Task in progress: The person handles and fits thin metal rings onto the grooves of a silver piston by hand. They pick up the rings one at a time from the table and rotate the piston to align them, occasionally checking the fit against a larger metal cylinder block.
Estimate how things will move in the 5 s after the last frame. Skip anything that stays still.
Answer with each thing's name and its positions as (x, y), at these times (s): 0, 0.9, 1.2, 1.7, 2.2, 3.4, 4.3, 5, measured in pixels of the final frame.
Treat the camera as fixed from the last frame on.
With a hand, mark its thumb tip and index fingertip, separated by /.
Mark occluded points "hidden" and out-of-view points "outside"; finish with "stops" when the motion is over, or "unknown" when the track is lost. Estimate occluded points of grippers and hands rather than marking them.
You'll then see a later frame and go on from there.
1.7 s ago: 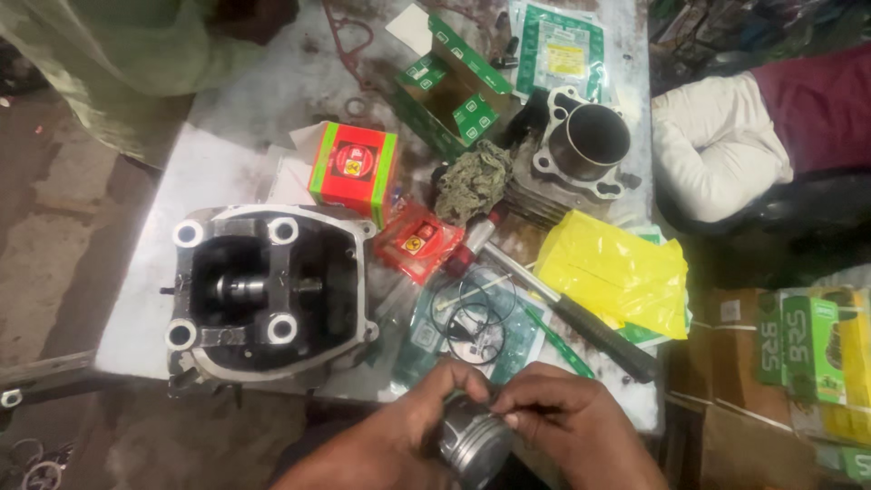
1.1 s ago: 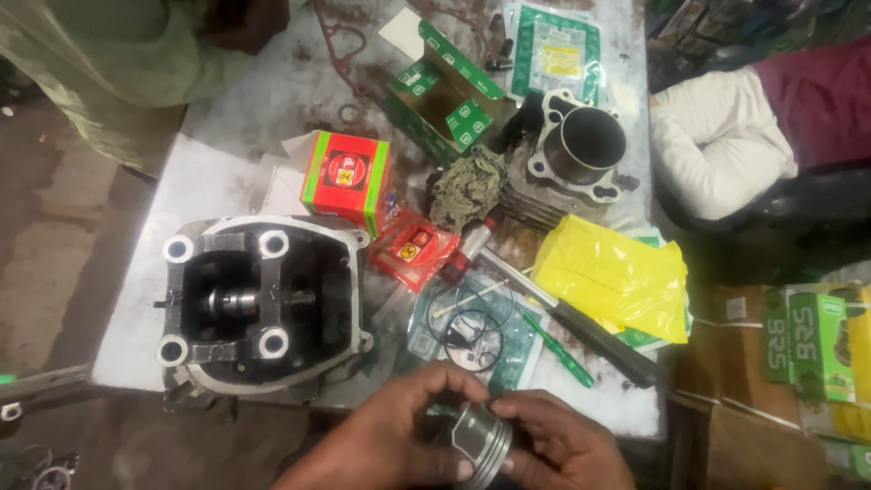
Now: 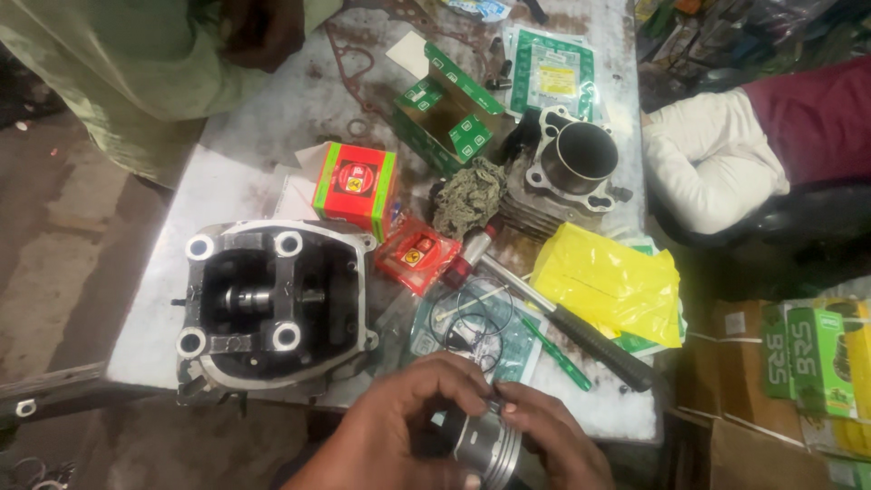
silver piston: (489, 449) (488, 443) (493, 444) (494, 440) (497, 444) (388, 455) (418, 418) (509, 410)
thin metal piston ring: hidden hidden hidden hidden hidden (483, 322) (507, 333) (535, 365)
left hand: (474, 487)/(478, 417) (481, 471)/(477, 400) (486, 478)/(483, 402) (490, 469)/(484, 401) (469, 485)/(486, 398) (393, 477)/(385, 418) (420, 466)/(423, 381) (498, 449)/(519, 371)
right hand: (510, 459)/(506, 416) (512, 454)/(506, 412) (511, 452)/(507, 416) (508, 457)/(509, 404) (565, 478)/(515, 406) (510, 298)/(521, 288) (548, 336)/(550, 326) (567, 367)/(569, 354)

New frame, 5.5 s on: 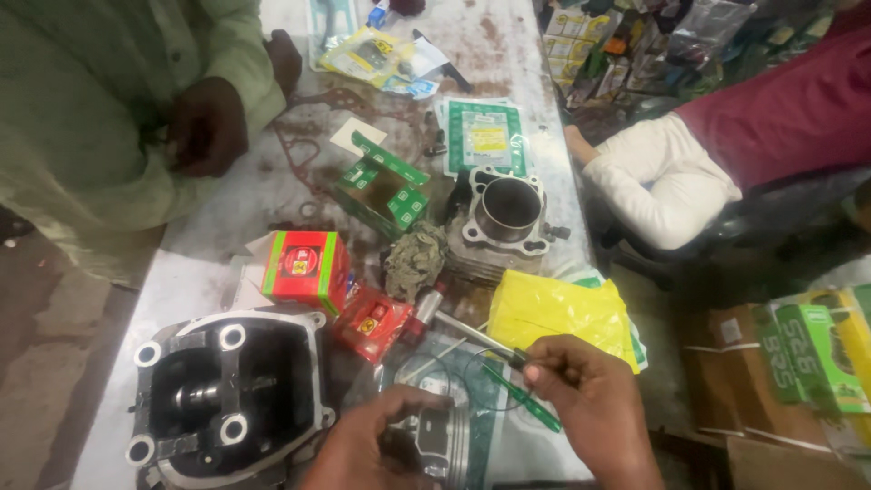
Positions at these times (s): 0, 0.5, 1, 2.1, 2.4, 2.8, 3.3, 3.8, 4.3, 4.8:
silver piston: (441, 440) (426, 432) (395, 434) (371, 470) (378, 472) (377, 469) (373, 453) (373, 455) (373, 455) (396, 475)
thin metal piston ring: (495, 380) (523, 395) (473, 434) (420, 465) (420, 468) (428, 467) (413, 467) (412, 455) (414, 454) (426, 468)
left hand: (437, 484)/(450, 400) (405, 472)/(408, 402) (399, 481)/(365, 405) outside/(362, 426) outside/(369, 426) outside/(367, 424) outside/(359, 410) (386, 489)/(361, 412) outside/(360, 414) outside/(370, 429)
right hand: (529, 375)/(529, 359) (560, 385)/(554, 383) (516, 440)/(510, 428) outside/(447, 468) outside/(445, 471) outside/(452, 465) outside outside/(434, 486) outside/(432, 485) outside/(444, 457)

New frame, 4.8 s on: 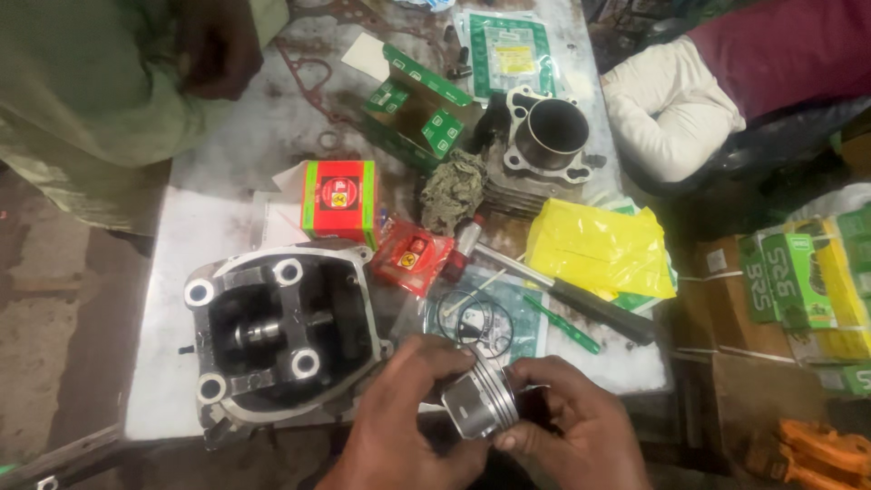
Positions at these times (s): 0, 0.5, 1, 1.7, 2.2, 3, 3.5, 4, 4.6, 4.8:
silver piston: (479, 400) (458, 430) (474, 444) (494, 480) (512, 487) (532, 463) (493, 439) (427, 437) (431, 439) (434, 438)
thin metal piston ring: (495, 393) (483, 430) (490, 438) hidden hidden hidden hidden hidden hidden hidden
left hand: (481, 432)/(467, 358) (465, 480)/(466, 390) (455, 488)/(477, 404) outside/(516, 452) outside/(535, 469) outside/(533, 448) (501, 489)/(489, 411) (441, 489)/(428, 404) outside/(432, 408) (449, 489)/(438, 406)
right hand: (500, 437)/(510, 383) (525, 434)/(521, 414) (520, 422)/(513, 393) (559, 488)/(546, 452) (566, 487)/(578, 484) (570, 447)/(565, 429) (524, 441)/(515, 406) (538, 329)/(536, 314) (527, 326)/(530, 306) (520, 320)/(526, 301)

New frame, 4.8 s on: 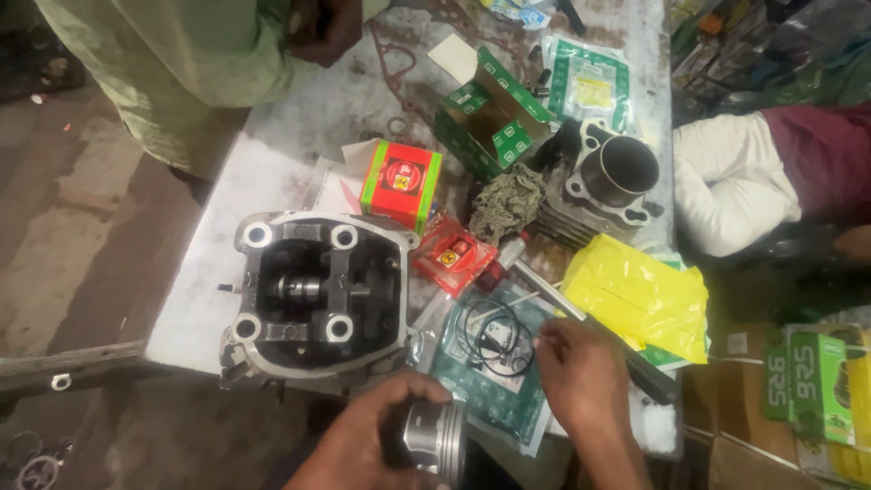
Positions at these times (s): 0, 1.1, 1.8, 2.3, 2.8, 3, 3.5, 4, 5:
silver piston: (434, 437) (479, 349) (481, 327) (482, 328) (483, 325) (484, 325) (486, 326) (494, 360) (496, 339)
thin metal piston ring: (506, 344) (540, 340) (497, 334) (499, 333) (498, 329) (498, 329) (497, 319) (501, 354) (499, 331)
left hand: outside/(444, 406) (435, 307)/(487, 334) (439, 297)/(500, 322) (442, 294)/(505, 320) (445, 292)/(507, 316) (447, 289)/(509, 313) (451, 294)/(505, 317) (458, 314)/(511, 352) (507, 392)/(499, 290)
right hand: (537, 343)/(546, 326) (597, 348)/(601, 328) (536, 350)/(542, 345) (534, 349)/(538, 344) (533, 349)/(538, 341) (535, 350)/(539, 344) (533, 350)/(538, 341) (525, 409)/(533, 344) (534, 381)/(540, 350)

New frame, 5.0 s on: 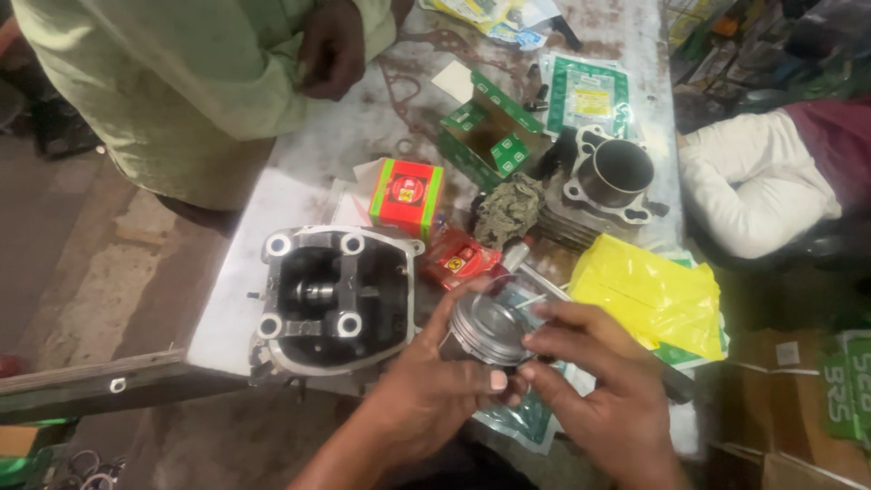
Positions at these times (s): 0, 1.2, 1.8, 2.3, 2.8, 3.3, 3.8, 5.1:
silver piston: (489, 331) (487, 336) (486, 332) (484, 327) (486, 327) (485, 329) (485, 363) (530, 471)
thin metal piston ring: (495, 325) (494, 330) (491, 326) (491, 321) (493, 319) (491, 322) (488, 359) hidden
left hand: (495, 378)/(492, 285) (501, 362)/(484, 288) (501, 358)/(487, 288) (500, 355)/(486, 283) (500, 356)/(488, 283) (507, 358)/(491, 292) (488, 420)/(500, 296) outside/(552, 476)
right hand: (529, 371)/(532, 340) (541, 361)/(547, 355) (540, 356)/(546, 347) (535, 353)/(541, 344) (539, 361)/(524, 348) (531, 355)/(524, 350) (523, 398)/(524, 359) (530, 464)/(540, 423)

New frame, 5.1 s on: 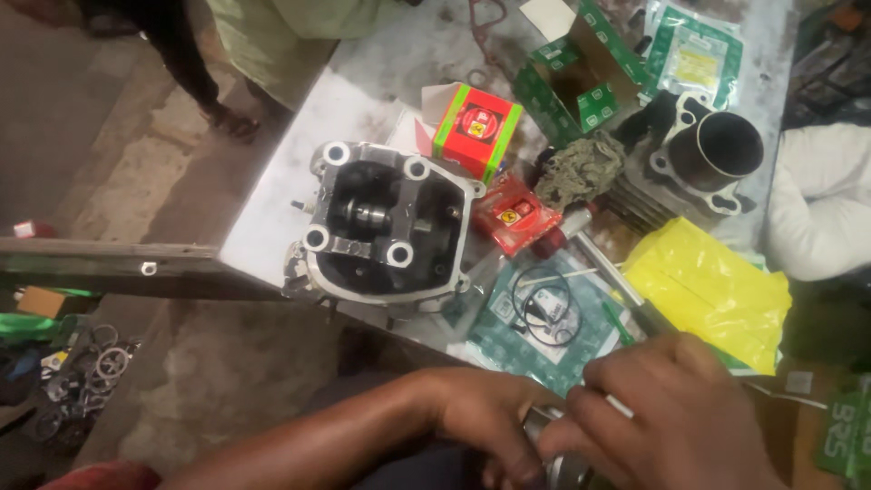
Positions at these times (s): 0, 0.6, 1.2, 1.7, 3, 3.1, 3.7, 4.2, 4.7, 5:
silver piston: (555, 449) (554, 445) (552, 438) (577, 430) (557, 409) (556, 410) (562, 420) (564, 426) (567, 432) (564, 433)
left hand: (530, 486)/(569, 458) (537, 482)/(545, 472) (547, 481)/(543, 469) (550, 403)/(564, 431) (533, 456)/(548, 368) (530, 453)/(545, 367) (523, 453)/(550, 375) (526, 458)/(551, 380) (523, 466)/(555, 390) (525, 467)/(555, 391)
right hand: (563, 444)/(584, 406) (603, 451)/(594, 417) (591, 467)/(569, 424) (579, 484)/(588, 391) (562, 479)/(582, 376) (561, 472)/(578, 372) (556, 472)/(577, 382) (555, 477)/(578, 390) stops

